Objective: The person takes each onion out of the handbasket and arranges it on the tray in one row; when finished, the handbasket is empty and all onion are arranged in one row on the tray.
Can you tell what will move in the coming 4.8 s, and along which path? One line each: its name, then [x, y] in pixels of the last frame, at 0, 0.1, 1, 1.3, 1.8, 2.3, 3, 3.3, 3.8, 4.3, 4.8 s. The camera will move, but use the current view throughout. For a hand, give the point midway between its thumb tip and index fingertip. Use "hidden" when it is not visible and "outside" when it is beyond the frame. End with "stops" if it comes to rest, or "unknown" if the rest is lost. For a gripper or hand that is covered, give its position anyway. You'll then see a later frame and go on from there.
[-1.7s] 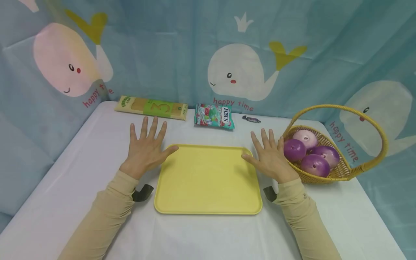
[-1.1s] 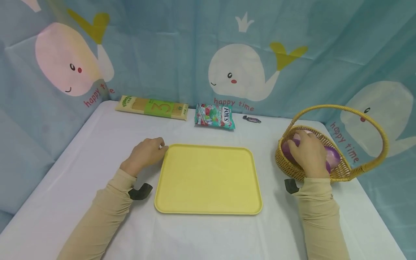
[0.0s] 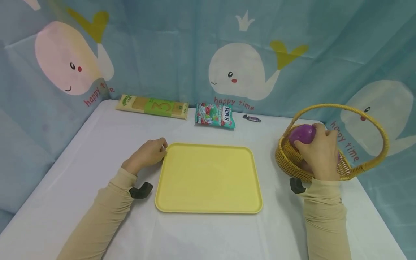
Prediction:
deep purple onion: [303, 137] [304, 135] [205, 147] [192, 148] [177, 148] stops
purple onion with pale patch: [314, 166] [314, 166] [314, 166] [314, 166] [314, 166] [314, 166] [314, 166] [314, 166] [314, 166] [312, 165] [314, 157]
right hand: [303, 134] [302, 130] [199, 145] [187, 147] [174, 147] [171, 147] [175, 145] [210, 142] [316, 148] [314, 162] [314, 152]

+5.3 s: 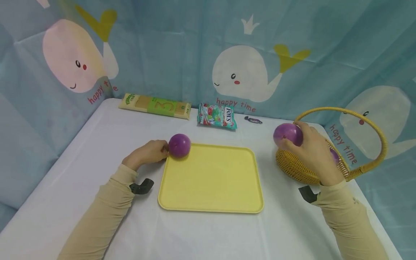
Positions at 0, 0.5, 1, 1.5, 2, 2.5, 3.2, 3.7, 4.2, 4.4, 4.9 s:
purple onion with pale patch: [288, 136] [247, 141] [225, 146] [211, 148] [203, 148] stops
purple and white onion: [333, 157] [333, 157] [333, 157] [333, 157] [333, 157] [333, 157] [333, 157] [333, 157] [320, 157] stops
right hand: [286, 132] [244, 138] [221, 145] [207, 145] [200, 144] [199, 144] [234, 133] [313, 139] [318, 155] stops

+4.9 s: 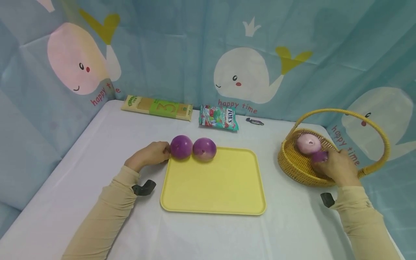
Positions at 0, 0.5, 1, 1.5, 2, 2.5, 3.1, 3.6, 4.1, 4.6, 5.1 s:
purple and white onion: [321, 160] [308, 141] [256, 143] [233, 149] [228, 150] stops
right hand: [321, 159] [308, 139] [255, 141] [230, 149] [225, 150] [223, 150] [225, 147] [292, 128] [308, 131] [303, 142] [304, 143]

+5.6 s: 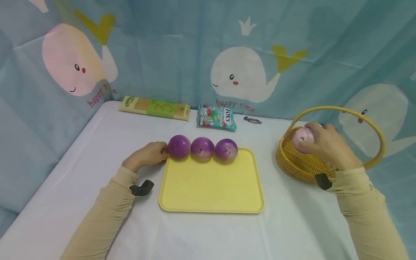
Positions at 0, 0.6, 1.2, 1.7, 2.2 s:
pale pink onion: [304, 140] [259, 144] [248, 151] [248, 151] hidden
right hand: [299, 134] [257, 141] [245, 148] [245, 148] unknown

